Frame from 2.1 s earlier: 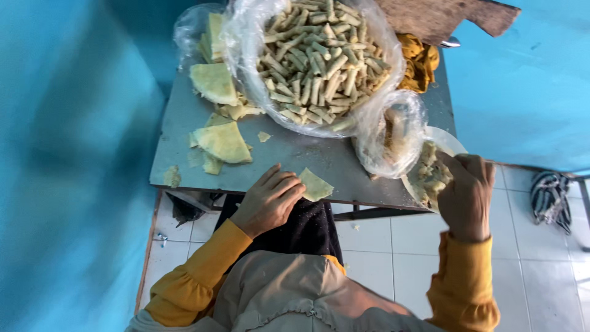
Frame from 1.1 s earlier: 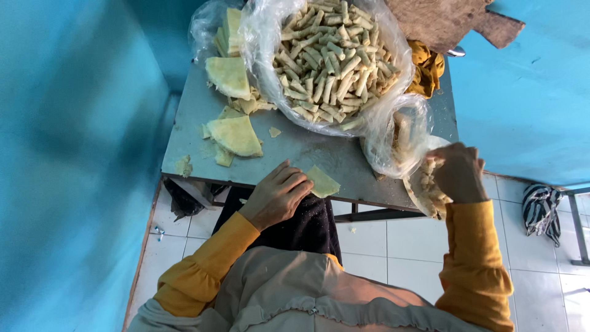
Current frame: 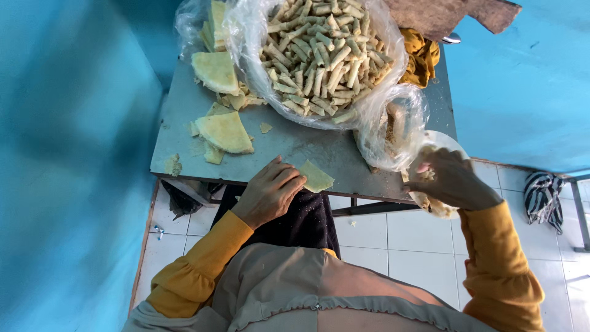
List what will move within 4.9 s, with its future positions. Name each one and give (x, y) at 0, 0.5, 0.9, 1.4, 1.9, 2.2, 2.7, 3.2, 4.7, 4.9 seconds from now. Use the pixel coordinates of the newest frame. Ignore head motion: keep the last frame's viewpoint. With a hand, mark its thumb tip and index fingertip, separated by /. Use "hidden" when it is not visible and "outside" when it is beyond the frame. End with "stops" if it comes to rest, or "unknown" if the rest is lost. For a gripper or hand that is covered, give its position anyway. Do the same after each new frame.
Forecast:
right hand: (406, 190)/(422, 169) (361, 172)/(341, 163) (320, 187)/(313, 162) (325, 190)/(308, 161) (339, 197)/(321, 177) (396, 126)/(395, 119) (382, 115)/(388, 102) (332, 162)/(334, 146) (323, 190)/(322, 165) (319, 180)/(322, 144)

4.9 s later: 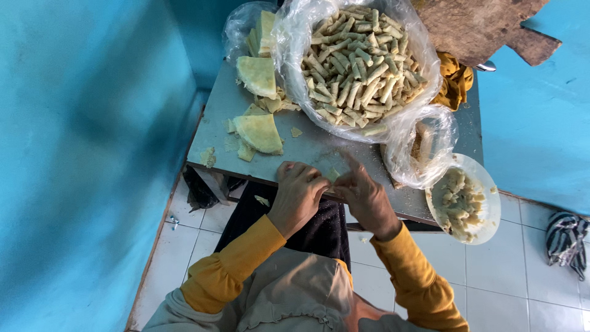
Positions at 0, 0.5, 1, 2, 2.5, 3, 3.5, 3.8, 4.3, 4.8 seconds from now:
thin pale pastry wrapper: (331, 180) (333, 178) (334, 176) (330, 175) (393, 88) hidden hidden hidden hidden hidden
left hand: (323, 189)/(326, 185) (321, 187)/(325, 183) (321, 188)/(324, 180) (328, 184)/(324, 163) (243, 136)/(245, 117) (246, 138)/(239, 121) (265, 133)/(246, 114) (266, 135)/(247, 114) (264, 133)/(249, 115) (261, 124)/(254, 119)
right hand: (337, 190)/(344, 155) (342, 186)/(342, 159) (337, 187)/(342, 165) (343, 187)/(341, 156) (372, 117)/(369, 94) (277, 132)/(274, 111) (273, 136)/(271, 110) (278, 133)/(276, 108) (278, 129)/(276, 104) (273, 132)/(273, 100)

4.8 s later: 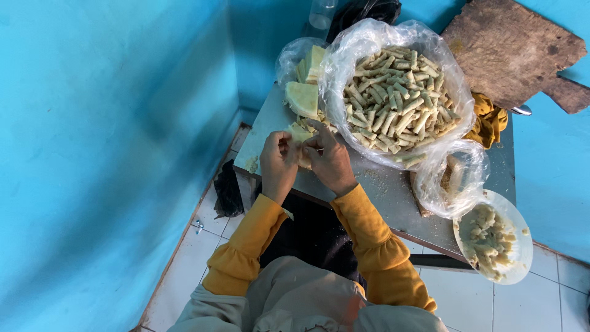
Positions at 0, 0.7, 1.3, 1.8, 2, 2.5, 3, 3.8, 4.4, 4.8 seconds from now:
thin pale pastry wrapper: (299, 134) (306, 137) (351, 199) stops
large plastic bag of rolled snacks: (397, 97) (397, 97) (397, 97) (395, 94) (394, 94) (393, 96) (395, 92) (394, 84) (390, 103) (388, 103)
left hand: (295, 142)/(290, 137) (293, 141)/(290, 136) (298, 140)/(292, 130) (300, 134)/(294, 123) (298, 134)/(292, 123) (293, 140)/(285, 126) (314, 136)/(312, 119) (368, 109)/(370, 106) (349, 161)/(357, 148) (346, 162)/(354, 147)
right hand: (306, 150)/(309, 121) (322, 138)/(329, 114) (382, 186)/(383, 173) (388, 165)/(401, 139) (386, 166)/(396, 136) (393, 165)/(391, 139) (408, 139)/(412, 110) (427, 118)/(435, 98) (364, 126)/(362, 94) (383, 101)/(386, 64)

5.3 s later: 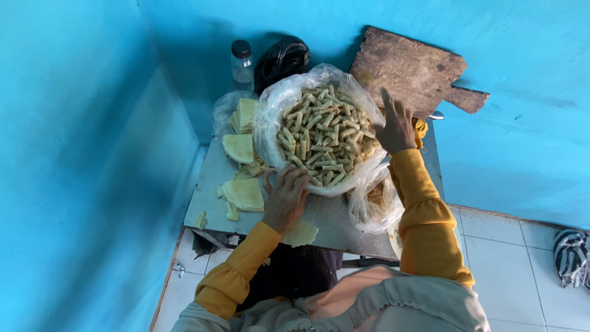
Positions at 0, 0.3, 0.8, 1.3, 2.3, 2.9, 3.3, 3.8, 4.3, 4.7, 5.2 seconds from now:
left hand: (307, 189)/(309, 178) (305, 185)/(309, 180) (272, 201)/(279, 184) (282, 252)/(285, 245) (277, 249)/(285, 242) (299, 256)/(299, 245) (296, 256)/(298, 249) (296, 257)/(296, 250) (291, 256)/(292, 248) (282, 255)/(282, 247) (310, 241)/(306, 233)
right hand: (368, 121)/(377, 80) (401, 96)/(410, 62) (401, 166)/(404, 144) (322, 256)/(313, 233) (406, 239)/(404, 226) (443, 235)/(426, 218) (351, 243)/(327, 221) (316, 244)/(304, 219) (375, 254)/(373, 238) (469, 269)/(480, 255) (480, 259)/(490, 237)

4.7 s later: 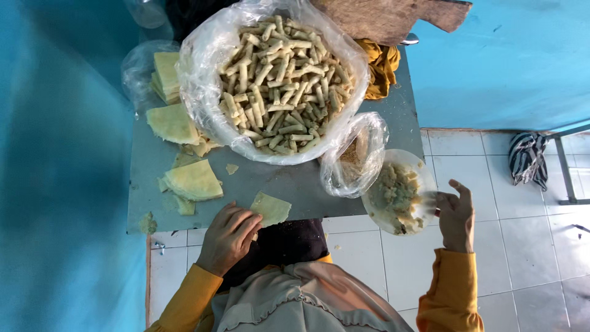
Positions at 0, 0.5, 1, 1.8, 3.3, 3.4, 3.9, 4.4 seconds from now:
small plastic bag of brown filling: (354, 155) (354, 155) (350, 150) (345, 165) (357, 152) (354, 154) (350, 166) (350, 166)
left hand: (260, 225)/(259, 218) (286, 210)/(280, 201) (317, 148)/(311, 152) (301, 148)/(305, 151) (330, 162)/(330, 146) (335, 161)/(328, 142) (337, 189)/(321, 149) (332, 190)/(325, 163)
right hand: (442, 197)/(453, 181) (452, 187)/(462, 164) (369, 117)/(375, 78) (392, 131)/(387, 111) (354, 176)/(359, 146) (350, 193)/(349, 163) (360, 167)/(361, 121) (438, 182)/(461, 153)

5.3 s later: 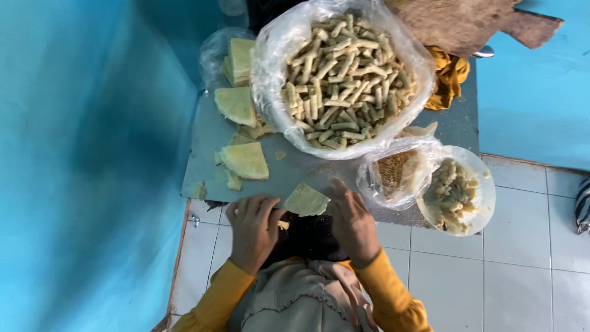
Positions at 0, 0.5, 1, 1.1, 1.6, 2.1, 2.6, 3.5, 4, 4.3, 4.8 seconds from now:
thin pale pastry wrapper: (306, 200) (316, 185) (318, 195) (318, 196) (315, 197) (314, 197) (315, 197) (313, 193) (313, 190) stops
left hand: (281, 209)/(277, 200) (304, 189)/(299, 185) (304, 199)/(304, 192) (303, 199)/(302, 192) (301, 202)/(299, 192) (303, 203)/(302, 192) (310, 212)/(316, 196) (313, 212)/(319, 198) (314, 208)/(318, 197) (315, 209)/(317, 200) (312, 202)/(313, 196)
right hand: (336, 202)/(336, 184) (343, 194)/(340, 172) (397, 176)/(402, 164) (399, 170)/(404, 154) (382, 175)/(389, 164) (344, 205)/(334, 193) (343, 203)/(338, 177) (337, 204)/(327, 187) (329, 196)/(319, 176) (336, 209)/(324, 181) (332, 199)/(327, 177)

